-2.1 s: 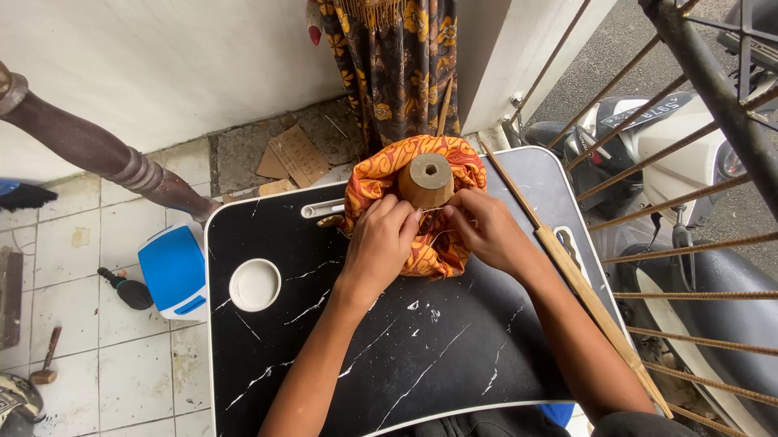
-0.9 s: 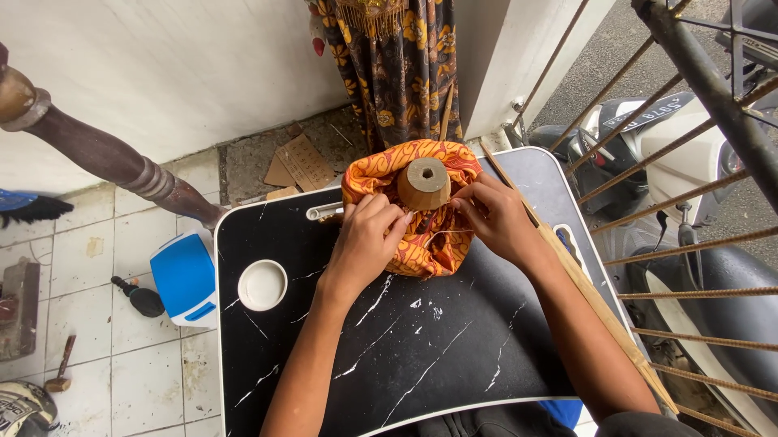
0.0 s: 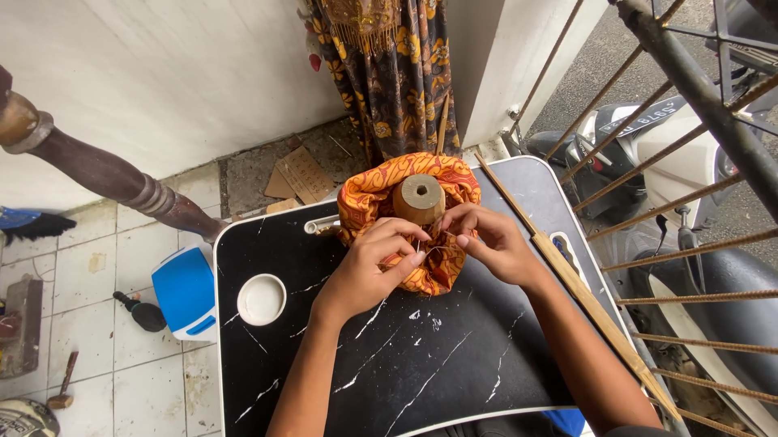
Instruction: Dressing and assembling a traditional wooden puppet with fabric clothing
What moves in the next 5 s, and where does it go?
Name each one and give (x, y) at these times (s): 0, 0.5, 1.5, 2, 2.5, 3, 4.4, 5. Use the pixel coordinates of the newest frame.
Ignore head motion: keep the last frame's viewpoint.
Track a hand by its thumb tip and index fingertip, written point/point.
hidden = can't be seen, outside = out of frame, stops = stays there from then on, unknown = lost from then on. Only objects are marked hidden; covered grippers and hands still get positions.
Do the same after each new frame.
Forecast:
left hand: (423, 253)/(413, 265) (420, 234)/(430, 234) (428, 242)/(430, 227) (430, 244)/(423, 237) (435, 233)/(434, 229) (439, 233)/(419, 243) (427, 229)/(428, 225) (428, 231)/(433, 227)
right hand: (456, 235)/(462, 245) (465, 232)/(458, 232) (451, 233)/(456, 222) (453, 228)/(455, 223) (448, 231)/(445, 226) (450, 234)/(439, 226) (444, 245)/(441, 249) (446, 236)/(434, 234)

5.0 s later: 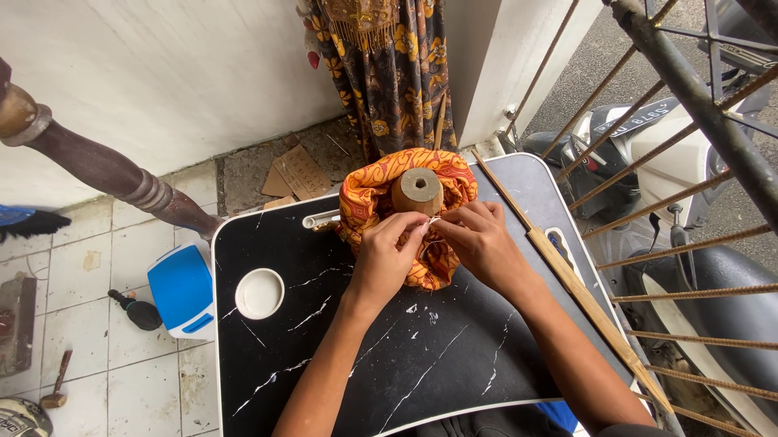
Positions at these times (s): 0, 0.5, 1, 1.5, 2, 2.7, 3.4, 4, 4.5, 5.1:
left hand: (424, 224)/(429, 220) (420, 227)/(423, 218) (421, 227)/(421, 215) (418, 226)/(419, 210) (388, 234)/(392, 224) (372, 217)/(377, 221) (358, 214)/(357, 221) (375, 212)/(361, 223) (430, 219)/(412, 173) (433, 207)/(413, 160)
right hand: (441, 230)/(429, 227) (441, 229)/(430, 226) (440, 230)/(429, 227) (437, 231)/(429, 228) (454, 214)/(447, 215) (465, 192)/(455, 198) (482, 183)/(476, 191) (479, 185)/(470, 179) (465, 198)/(459, 182) (452, 210)/(460, 180)

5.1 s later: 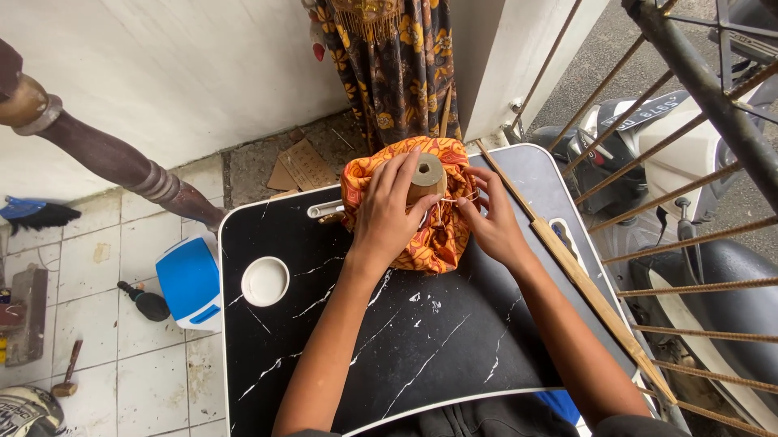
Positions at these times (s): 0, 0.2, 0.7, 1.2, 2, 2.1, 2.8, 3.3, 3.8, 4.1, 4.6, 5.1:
wooden puppet body with orange batik skirt: (413, 203) (414, 202) (409, 202) (402, 188) (419, 201) (420, 202) (435, 215) (434, 223) (436, 228) (433, 231) (434, 231) (427, 232)
left hand: (438, 195)/(419, 148) (439, 194)/(414, 146) (432, 199)/(401, 156) (428, 212)/(417, 176) (460, 264)/(470, 240) (463, 273)/(466, 234) (442, 252)/(443, 210) (435, 264)/(434, 234) (446, 260)/(424, 242) (396, 209)/(379, 189) (426, 202)/(415, 190) (395, 220)/(383, 206)
right hand: (457, 198)/(465, 168) (462, 199)/(468, 169) (465, 205)/(479, 173) (465, 206)/(461, 172) (463, 215)/(469, 187) (462, 216)/(470, 190) (469, 245)/(488, 201) (460, 281)/(457, 212) (464, 284)/(466, 235) (465, 284)/(469, 237) (443, 301)/(443, 220) (450, 282)/(443, 221)

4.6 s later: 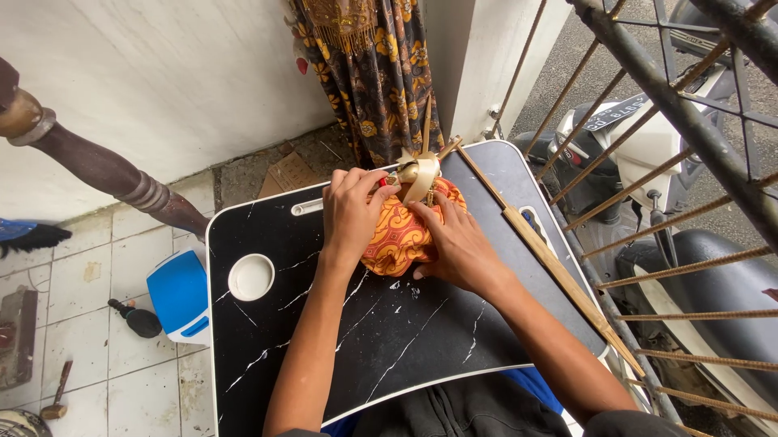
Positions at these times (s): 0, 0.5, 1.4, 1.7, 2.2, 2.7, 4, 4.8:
wooden puppet body with orange batik skirt: (405, 215) (398, 216) (389, 212) (391, 216) (384, 200) (386, 197) (399, 202) (401, 195)
left hand: (395, 188)/(386, 178) (366, 204)/(356, 193) (379, 186)/(362, 186) (404, 186)/(384, 179) (351, 142)/(349, 140) (368, 156)/(358, 158) (384, 174)/(368, 146) (394, 168)/(375, 145)
right hand: (416, 280)/(412, 204) (423, 263)/(413, 206) (416, 219)/(417, 171) (396, 193)/(390, 170) (407, 156)/(404, 155) (405, 152)/(403, 153) (460, 169)/(428, 145) (421, 157)/(419, 134)

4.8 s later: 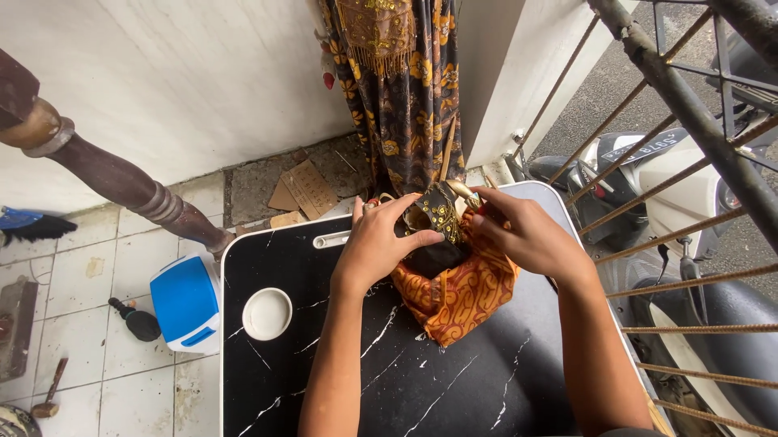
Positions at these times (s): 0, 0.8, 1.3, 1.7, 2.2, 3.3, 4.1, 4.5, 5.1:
wooden puppet body with orange batik skirt: (446, 257) (445, 255) (449, 255) (450, 254) (451, 259) (440, 246) (433, 252) (437, 253) (447, 241)
left hand: (445, 232)/(420, 196) (443, 250)/(424, 202) (457, 248)/(438, 198) (462, 253)/(447, 202) (459, 258)/(448, 205) (427, 214)/(413, 186) (403, 218)/(394, 193) (407, 220)/(398, 179) (433, 203)/(436, 186)
right hand: (473, 219)/(468, 189) (506, 241)/(460, 209) (466, 177)/(487, 203) (467, 155)/(492, 187) (463, 189)/(479, 206) (458, 197)/(456, 180) (453, 184)/(450, 190) (466, 194)/(456, 166) (526, 203)/(515, 181)

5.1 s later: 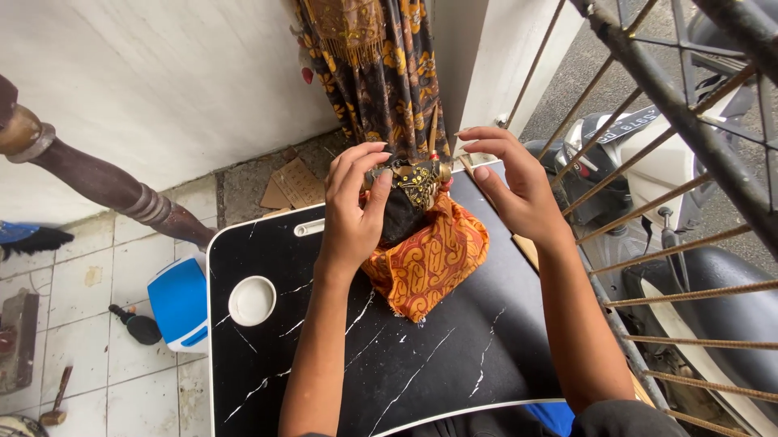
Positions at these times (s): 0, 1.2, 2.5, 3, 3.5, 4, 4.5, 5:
painted puppet head with green crown and orange crest: hidden outside outside outside hidden outside (762, 59) (405, 184)
left hand: (387, 173)/(390, 157) outside outside outside unknown
right hand: (474, 168)/(463, 148) outside outside outside unknown

